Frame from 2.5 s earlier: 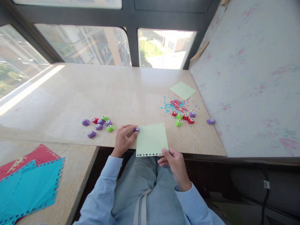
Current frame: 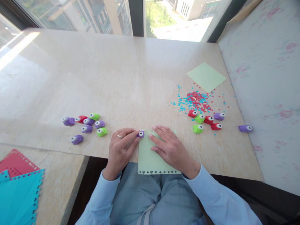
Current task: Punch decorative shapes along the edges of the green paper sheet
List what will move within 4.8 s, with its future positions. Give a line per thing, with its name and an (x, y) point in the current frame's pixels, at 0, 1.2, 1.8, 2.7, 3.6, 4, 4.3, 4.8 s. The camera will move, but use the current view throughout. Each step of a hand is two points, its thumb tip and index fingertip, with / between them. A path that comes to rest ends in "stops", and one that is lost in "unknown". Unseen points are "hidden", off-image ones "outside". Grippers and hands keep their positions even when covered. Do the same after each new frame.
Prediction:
light green paper sheet with punched edges: (158, 153) (162, 153) (162, 153) (160, 152) (164, 150) (161, 142) (157, 140) (157, 140)
purple craft punch: (141, 134) (141, 135) (141, 133) (140, 133) (120, 125) (111, 121) stops
left hand: (138, 138)/(140, 132) (144, 135)/(132, 140) (140, 137)/(134, 131) (139, 135)/(134, 132) (136, 121)/(136, 119) (157, 132)/(155, 124) (151, 130)/(150, 122) (151, 132)/(150, 123)
right hand: (153, 147)/(149, 137) (193, 144)/(185, 143) (193, 145)/(185, 144) (174, 148)/(168, 143) (182, 145)/(175, 139) (189, 149)/(180, 143) (194, 148)/(186, 140) (195, 132)/(196, 125)

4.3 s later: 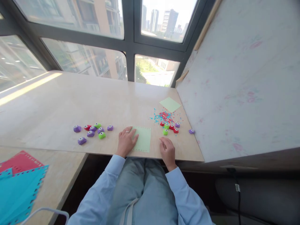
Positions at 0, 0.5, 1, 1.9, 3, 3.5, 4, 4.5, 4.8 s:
green craft punch: (165, 133) (165, 133) (164, 130) (155, 137) (153, 130) stops
left hand: (137, 134)/(136, 130) (137, 135)/(136, 131) (138, 138)/(136, 131) (149, 136)/(149, 128) (147, 134)/(147, 128) stops
right hand: (163, 142)/(159, 139) (164, 134)/(165, 131) (163, 132)/(165, 130) (157, 138)/(155, 135) (154, 130)/(153, 127) stops

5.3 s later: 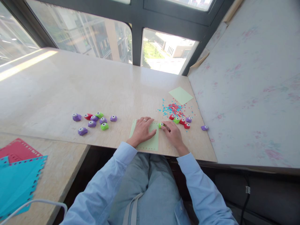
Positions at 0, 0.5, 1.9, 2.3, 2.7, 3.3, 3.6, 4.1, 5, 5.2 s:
left hand: (155, 129)/(154, 121) (154, 152)/(151, 135) (140, 139)/(138, 143) (137, 139)/(135, 144) (138, 139)/(137, 144) (142, 143)/(140, 148) (143, 145)/(141, 149) (143, 142)/(141, 144) (151, 133)/(150, 122) (151, 137)/(151, 126)

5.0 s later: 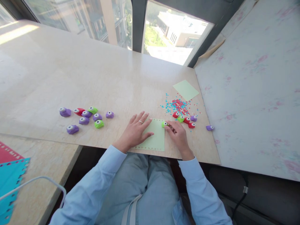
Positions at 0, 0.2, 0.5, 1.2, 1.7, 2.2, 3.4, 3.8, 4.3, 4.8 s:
left hand: (152, 132)/(151, 120) (152, 137)/(152, 124) (152, 138)/(151, 126) (152, 131)/(151, 120) stops
right hand: (166, 126)/(164, 122) (166, 126)/(165, 122) (166, 126)/(165, 122) (166, 127)/(164, 122) (166, 126)/(164, 122) (165, 127)/(163, 122) (169, 125)/(171, 121) (164, 121)/(169, 121) (166, 124)/(167, 124) (165, 123)/(167, 123)

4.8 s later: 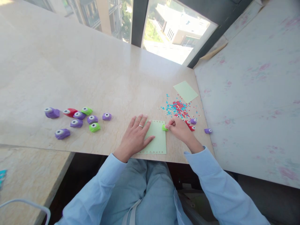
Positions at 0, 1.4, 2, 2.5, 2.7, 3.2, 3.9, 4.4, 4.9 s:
light green paper sheet with punched edges: (152, 136) (152, 136) (152, 136) (152, 136) (151, 140) (156, 146) (161, 146) (168, 136) (151, 138)
green craft punch: (165, 128) (151, 140) (129, 125) (125, 129) (125, 127) (127, 128) (127, 128) (127, 128) (129, 128)
left hand: (153, 136)/(150, 122) (157, 140)/(156, 132) (136, 127)/(132, 118) (126, 130)/(128, 125) (127, 130)/(128, 123) (140, 156)/(141, 163) (151, 151)/(147, 159) (126, 130)/(125, 123) (128, 130)/(130, 124)
right hand: (166, 126)/(167, 126) (157, 143)/(151, 135) (166, 145)/(164, 136) (163, 150)/(162, 139) (156, 163)/(158, 146) (166, 162)/(161, 157) (173, 142)/(166, 141) (173, 135)/(171, 133) (160, 136)/(157, 136)

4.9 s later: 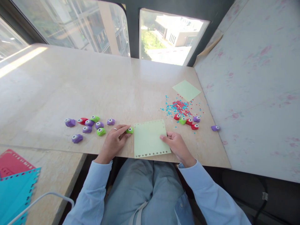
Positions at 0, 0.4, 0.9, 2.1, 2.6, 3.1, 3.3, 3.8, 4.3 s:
green craft punch: (130, 130) (132, 128) (133, 128) (135, 132) (136, 124) (136, 129) (136, 127) (136, 128) (136, 131)
left hand: (129, 132)/(132, 127) (131, 131)/(133, 125) (132, 130)/(134, 124) (134, 133)/(136, 127) (137, 127)/(138, 122) (136, 131)/(137, 127) (136, 129)/(137, 125) (135, 130)/(136, 125) (134, 133)/(135, 129)
right hand: (159, 136)/(158, 137) (160, 138)/(159, 138) (161, 137)/(160, 138) (161, 136)/(159, 136) (161, 136)/(159, 136) (161, 136)/(159, 138) (161, 136)/(159, 138) (161, 135)/(159, 139) (161, 136)/(162, 142)

